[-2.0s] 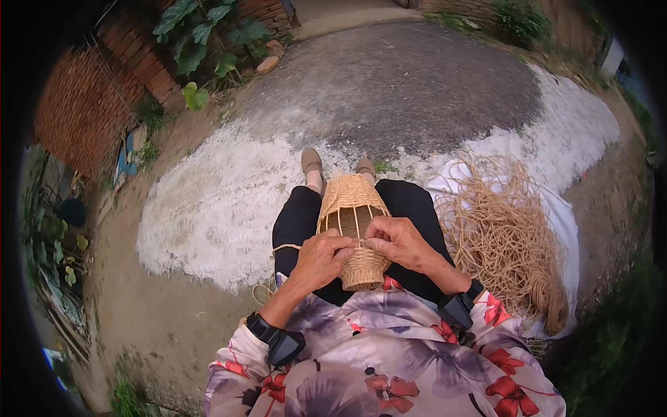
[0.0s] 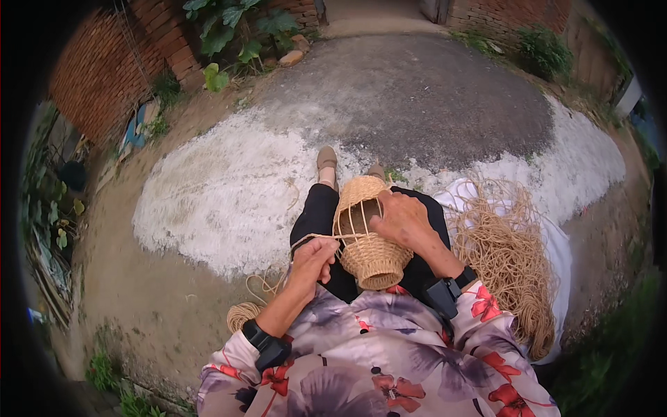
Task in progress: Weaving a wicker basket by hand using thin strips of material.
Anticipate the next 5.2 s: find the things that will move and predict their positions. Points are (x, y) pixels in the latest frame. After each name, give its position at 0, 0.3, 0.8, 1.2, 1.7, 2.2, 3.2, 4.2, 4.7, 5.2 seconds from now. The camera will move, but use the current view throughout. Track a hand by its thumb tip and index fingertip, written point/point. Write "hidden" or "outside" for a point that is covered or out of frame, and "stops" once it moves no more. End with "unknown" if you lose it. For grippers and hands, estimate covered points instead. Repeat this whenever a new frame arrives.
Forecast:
tan weaving cord: (331, 238) (334, 240) (335, 204) (341, 229) (345, 215) (364, 221) (426, 248) (299, 235) (283, 254) (317, 238)
left hand: (331, 240)/(333, 240) (326, 234)/(336, 236) (358, 225)/(356, 215) (331, 243)/(328, 237) (329, 226)/(332, 227) (344, 221)/(346, 217) (340, 243)/(337, 228) (271, 235)/(262, 225) (339, 243)/(341, 237) (306, 238)/(307, 229)
right hand: (378, 219)/(385, 204) (387, 222)/(392, 211) (390, 227)/(393, 220) (397, 225)/(400, 217) (404, 225)/(406, 222) (402, 221)/(405, 225) (527, 261)/(527, 266) (381, 227)/(387, 228) stops

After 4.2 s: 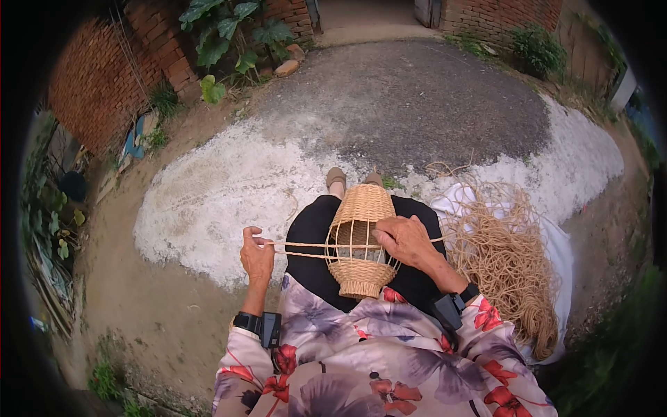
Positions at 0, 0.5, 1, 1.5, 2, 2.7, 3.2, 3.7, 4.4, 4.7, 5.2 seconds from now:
tan weaving cord: (300, 245) (284, 264) (317, 247) (260, 275) (305, 225) (245, 296) (270, 274) (373, 244) (349, 262) (368, 253) (369, 255)
left hand: (272, 245)/(263, 235) (339, 252)/(341, 246) (307, 248)/(307, 238) (168, 283)/(167, 286) (337, 262)/(339, 258) (140, 334)/(136, 336) (238, 273)/(237, 271) (356, 255)/(358, 253) (344, 250)/(342, 248) (345, 246)/(351, 239) (351, 252)/(359, 243)
right hand: (380, 235)/(386, 236) (378, 235)/(386, 238) (380, 235)/(388, 238) (382, 236)/(390, 238) (388, 238)/(394, 240) (394, 236)/(398, 236) (366, 235)/(366, 228) (376, 242)/(380, 239) (396, 237)/(392, 237) (406, 233)/(408, 223) (388, 243)/(399, 216)

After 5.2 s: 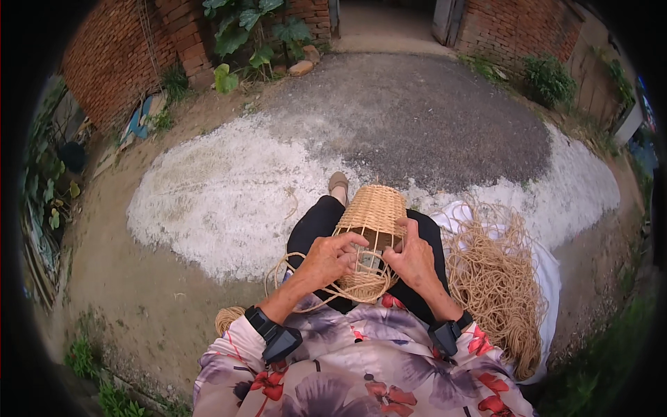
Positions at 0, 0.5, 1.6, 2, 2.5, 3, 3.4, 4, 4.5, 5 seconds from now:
tan weaving cord: (370, 261) (347, 249) (339, 242) (301, 231) (307, 242) (280, 231) (325, 229) (318, 242) (274, 246) (297, 284)
left hand: (352, 256)/(361, 248) (327, 228)/(334, 222) (323, 240)/(313, 242) (272, 228)/(272, 221) (274, 236)/(271, 240) (217, 226)/(215, 216) (324, 257)/(317, 260) (313, 261)/(306, 268) (221, 244)/(221, 239) (345, 257)/(345, 254)
right hand: (389, 251)/(401, 226) (387, 245)/(396, 220) (390, 243)/(398, 223) (392, 243)/(399, 222) (392, 242)/(400, 222) (394, 242)/(404, 220) (391, 281)/(382, 266) (389, 249)/(390, 234) (349, 237)/(357, 220) (371, 237)/(381, 221)

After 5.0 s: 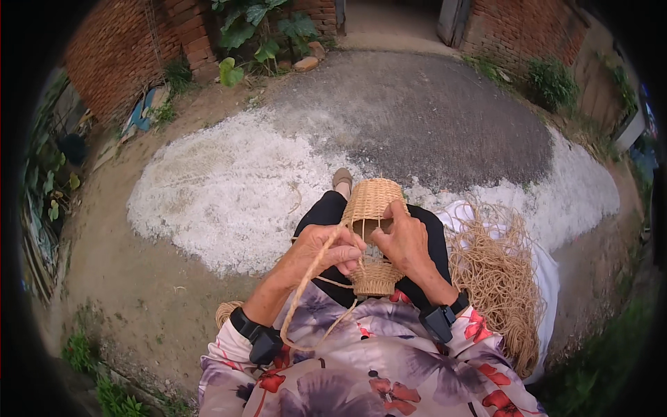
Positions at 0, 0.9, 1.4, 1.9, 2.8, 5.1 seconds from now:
woven wicker basket: (375, 236) (376, 235) (377, 235) (377, 233) (424, 203) (381, 237)
tan weaving cord: (307, 276) (419, 242) (418, 234) (409, 231) (277, 246) (347, 244)
left hand: (356, 250)/(356, 247) (369, 246)/(371, 232) (358, 244)/(354, 239) (362, 235)/(365, 226) (206, 204)/(208, 201) (331, 244)/(330, 252)
right hand: (379, 231)/(390, 216) (386, 235)/(397, 220) (395, 235)/(406, 219) (402, 233)/(412, 215) (454, 206)/(465, 190) (408, 229)/(415, 223)

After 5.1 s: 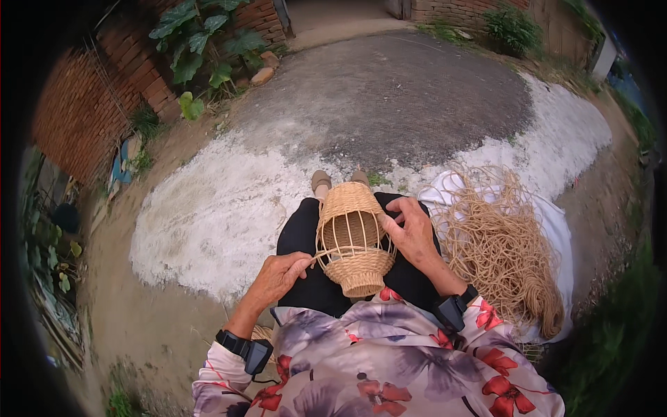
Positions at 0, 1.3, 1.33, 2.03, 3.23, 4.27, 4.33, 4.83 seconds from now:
tan weaving cord: (323, 253) (321, 246) (320, 248) (296, 242) (289, 256) (283, 258) (284, 257) (296, 258)
tan weaving cord: hidden hidden hidden hidden hidden hidden (443, 276) (373, 291)
left hand: (306, 258)/(310, 265) (315, 246)/(313, 240) (308, 240)/(305, 234) (324, 243)/(330, 227) (330, 261)/(325, 245) (321, 268)/(318, 258) (326, 267)/(324, 257) (365, 283)/(369, 290)
right hand: (381, 223)/(388, 214) (380, 231)/(379, 228) (379, 230)/(378, 226) (348, 239)/(352, 235) (367, 225)/(371, 221) (442, 278)/(442, 278) (437, 284)/(438, 285) (378, 305)/(379, 296)

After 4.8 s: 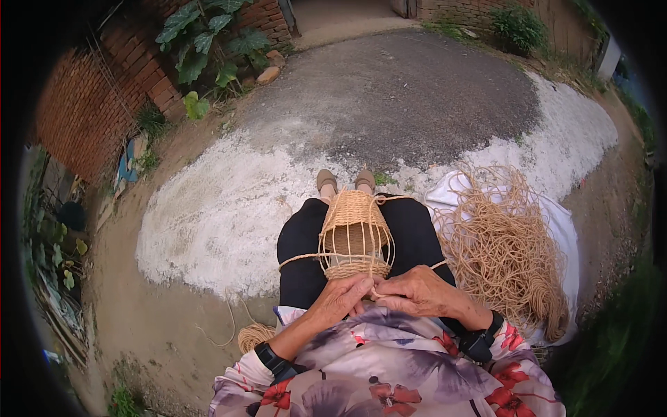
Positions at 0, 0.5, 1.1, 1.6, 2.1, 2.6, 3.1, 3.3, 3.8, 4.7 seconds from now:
tan weaving cord: (377, 292) (336, 274) (378, 265) (304, 249) (341, 225) (392, 252) (341, 244) (337, 252) (338, 266) (342, 262)
left hand: (369, 284)/(373, 290) (282, 259)/(292, 266) (335, 272)/(330, 246) (168, 261)/(165, 261) (267, 237)/(275, 246) (171, 252)/(160, 239) (265, 265)/(266, 263) (245, 268)/(247, 266) (261, 277)/(255, 256) (319, 280)/(322, 279)
right hand: (382, 305)/(383, 297) (385, 303)/(381, 299) (401, 267)/(401, 272) (463, 227)/(464, 233) (418, 221)/(416, 223) (457, 188)/(457, 191) (420, 227)/(418, 230) (425, 234)/(420, 235) (397, 256)/(396, 258) (381, 228)/(378, 229)

